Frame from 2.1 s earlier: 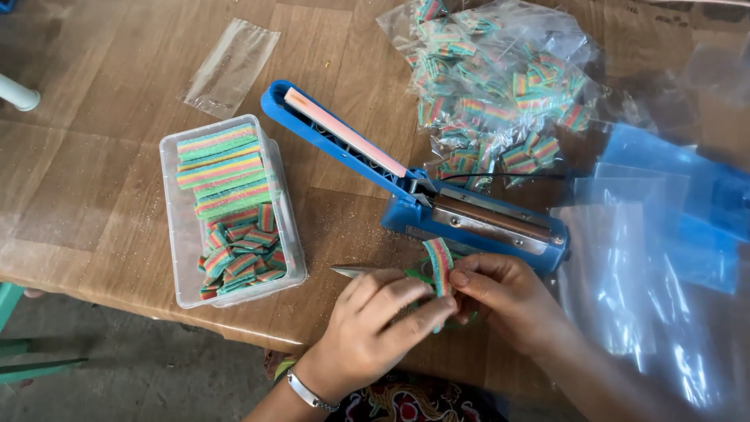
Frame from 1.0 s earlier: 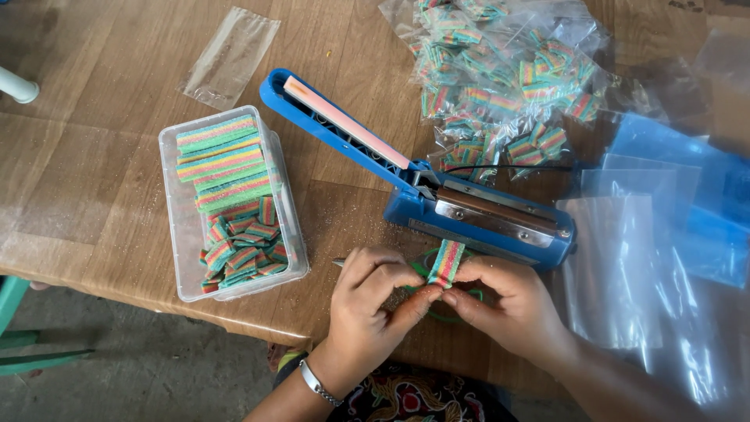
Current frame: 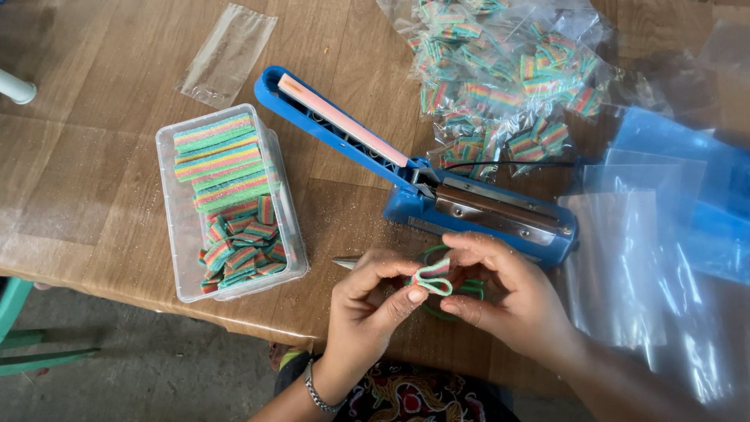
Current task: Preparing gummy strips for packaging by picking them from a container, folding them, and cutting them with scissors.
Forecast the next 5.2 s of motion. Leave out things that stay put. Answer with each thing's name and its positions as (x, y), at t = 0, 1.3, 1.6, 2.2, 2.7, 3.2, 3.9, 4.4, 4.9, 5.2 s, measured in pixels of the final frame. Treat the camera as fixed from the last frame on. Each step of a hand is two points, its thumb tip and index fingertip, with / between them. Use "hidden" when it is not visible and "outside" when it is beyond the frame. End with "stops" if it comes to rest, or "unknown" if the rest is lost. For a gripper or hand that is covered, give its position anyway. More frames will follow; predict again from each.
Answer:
green-handled scissors: (422, 263) (422, 263) (422, 263) (422, 263) (422, 263) (422, 263) (419, 268) (439, 308) (421, 311) (426, 305)
rainbow gummy strip: (434, 278) (440, 293) (437, 296) (443, 297) (441, 303) (425, 295) (368, 266) (346, 227) (359, 238) (368, 246)
left hand: (421, 290)/(421, 272) (433, 308)/(432, 278) (432, 304)/(430, 288) (437, 305)/(436, 286) (437, 305)/(432, 292) (425, 302)/(422, 290) (356, 276)/(366, 263) (338, 237)/(347, 225) (349, 248)/(359, 236) (360, 259)/(364, 250)
right hand: (446, 305)/(448, 240) (449, 308)/(445, 286) (447, 309)/(441, 286) (447, 306)/(448, 291) (445, 311)/(445, 294) (441, 318)/(437, 277) (458, 293)/(445, 266) (507, 346)/(457, 332) (495, 335)/(453, 346) (485, 324)/(454, 338)

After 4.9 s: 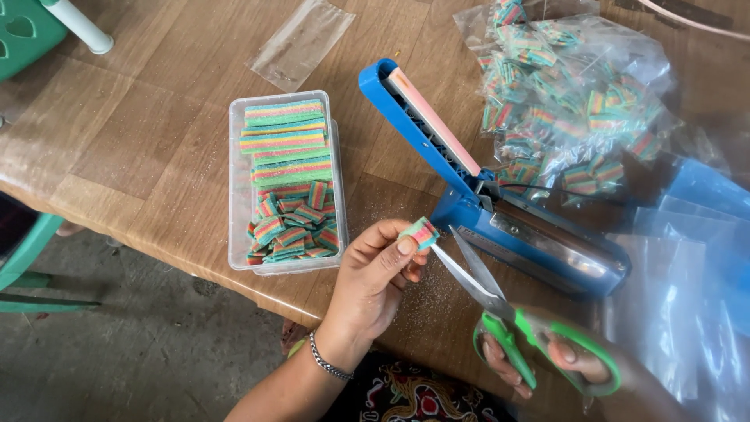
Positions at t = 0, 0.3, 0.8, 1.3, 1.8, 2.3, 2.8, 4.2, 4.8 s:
green-handled scissors: (502, 312) (497, 309) (492, 307) (521, 295) (547, 275) (547, 283) (529, 333) (503, 356) (520, 343)
rainbow gummy strip: (420, 234) (430, 244) (425, 246) (474, 310) (489, 303) (457, 276) (432, 274) (416, 327) (417, 310)
left hand: (410, 243)/(417, 233) (421, 255)/(424, 247) (418, 255)/(421, 250) (461, 304)/(471, 303) (498, 328)/(489, 289) (460, 285)/(460, 265) (433, 280)/(436, 271) (415, 328)/(400, 324) (407, 308)/(410, 307)
right hand: (556, 351)/(496, 357) (540, 339)/(494, 350) (513, 339)/(502, 350) (486, 326)/(493, 291) (503, 315)/(502, 304) (575, 346)/(523, 326) (555, 385)/(544, 377) (520, 395)/(531, 398) (562, 393)/(527, 375)

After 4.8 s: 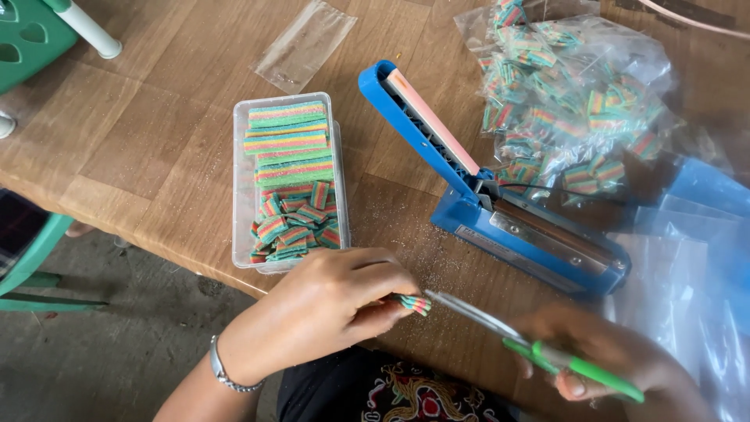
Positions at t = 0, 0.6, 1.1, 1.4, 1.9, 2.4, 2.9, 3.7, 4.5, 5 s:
green-handled scissors: (518, 339) (502, 324) (474, 316) (474, 305) (468, 297) (467, 299) (481, 294) (505, 288) stops
rainbow gummy strip: hidden hidden hidden hidden hidden (358, 201) (481, 301) (483, 291) (477, 284) (479, 305)
left hand: (405, 303)/(407, 301) (283, 234)/(265, 242) (281, 195)/(277, 198) (287, 191)/(294, 198) (279, 184)/(273, 200) (345, 209)/(342, 207) (475, 306)/(486, 306) (480, 314)/(467, 310) (479, 309)/(459, 303) (485, 319)/(480, 298)
right hand: (559, 388)/(525, 371) (511, 362)/(522, 361) (484, 358)/(512, 346) (501, 341)/(515, 312) (497, 331)/(503, 295) (487, 318)/(484, 298) (492, 294)/(484, 299) (486, 309)/(479, 291) (480, 311)/(476, 300) (481, 315)/(488, 310)

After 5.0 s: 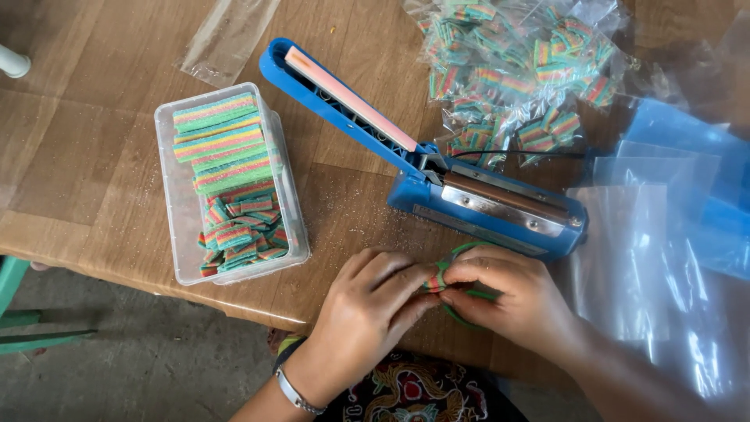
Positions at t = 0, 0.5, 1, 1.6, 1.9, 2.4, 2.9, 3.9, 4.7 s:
rainbow gummy strip: (435, 281) (440, 277) (450, 283) (436, 279) (442, 278) (441, 275) (448, 284) (450, 278) (444, 288)
left hand: (441, 296)/(432, 275) (431, 289)/(433, 266) (431, 288)/(449, 276) (426, 286)/(434, 275) (428, 285)/(437, 267) (437, 288)/(437, 253) (441, 300)/(448, 274) (436, 286)/(445, 264) (440, 297)/(436, 276)
right hand: (441, 291)/(446, 285) (449, 298)/(445, 264) (448, 290)/(448, 270) (453, 281)/(442, 271) (455, 278)/(444, 267) (456, 289)/(453, 271) (460, 282)/(445, 268) (456, 290)/(440, 268) (456, 294)/(448, 278)

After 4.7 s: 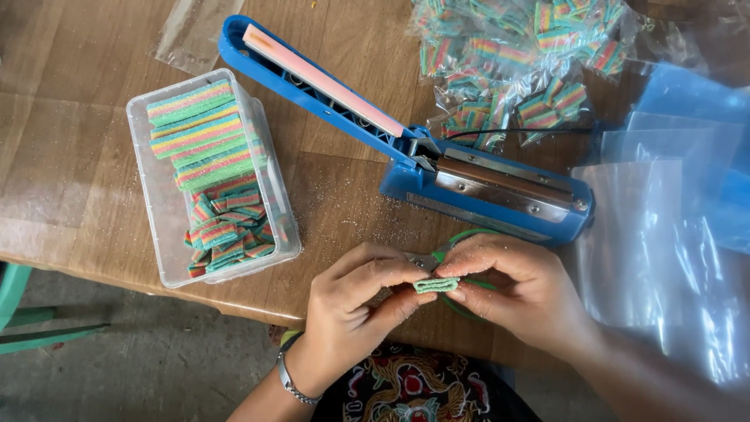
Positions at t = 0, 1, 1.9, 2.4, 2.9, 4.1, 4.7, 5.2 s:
green-handled scissors: (427, 261) (427, 261) (427, 261) (427, 261) (427, 261) (430, 262) (456, 232) (454, 311)
rainbow gummy strip: (436, 285) (444, 269) (436, 266) (444, 270) (439, 279) (336, 249) (274, 242) (338, 225)
left hand: (431, 294)/(426, 274) (428, 284)/(425, 262) (421, 278)/(422, 269) (434, 279)/(416, 248) (432, 292)/(434, 263) (325, 259)/(334, 242) (264, 260)/(277, 235) (326, 240)/(337, 216)
right hand: (449, 290)/(440, 273) (450, 285)/(440, 254) (454, 286)/(431, 251) (453, 289)/(441, 259) (445, 288)/(433, 271) (468, 295)/(473, 258) (481, 274)/(464, 260) (489, 338)/(461, 362)

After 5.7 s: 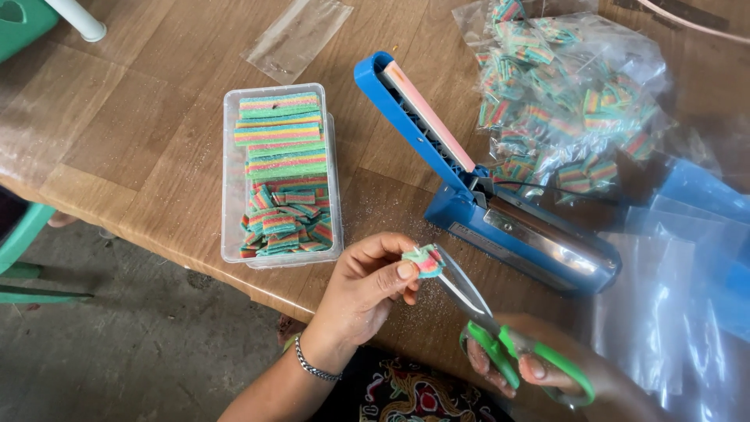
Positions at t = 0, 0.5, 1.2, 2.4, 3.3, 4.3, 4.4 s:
green-handled scissors: (489, 325) (485, 328) (543, 303) (517, 323) (489, 336) (459, 296) (459, 296)
rainbow gummy strip: (424, 261) (422, 264) (479, 316) (421, 276) (416, 312) hidden hidden
left hand: (413, 268)/(416, 256) (411, 270)/(416, 257) (466, 320)/(484, 309) (421, 286)/(429, 273) (399, 310)/(414, 311) (304, 230)/(306, 222) (311, 219)/(304, 220)
right hand: (531, 364)/(483, 372) (499, 371)/(493, 379) (487, 327)/(495, 315) (541, 373)/(522, 351) (499, 382)/(523, 366) (487, 326)/(492, 300) (486, 325)/(491, 299)

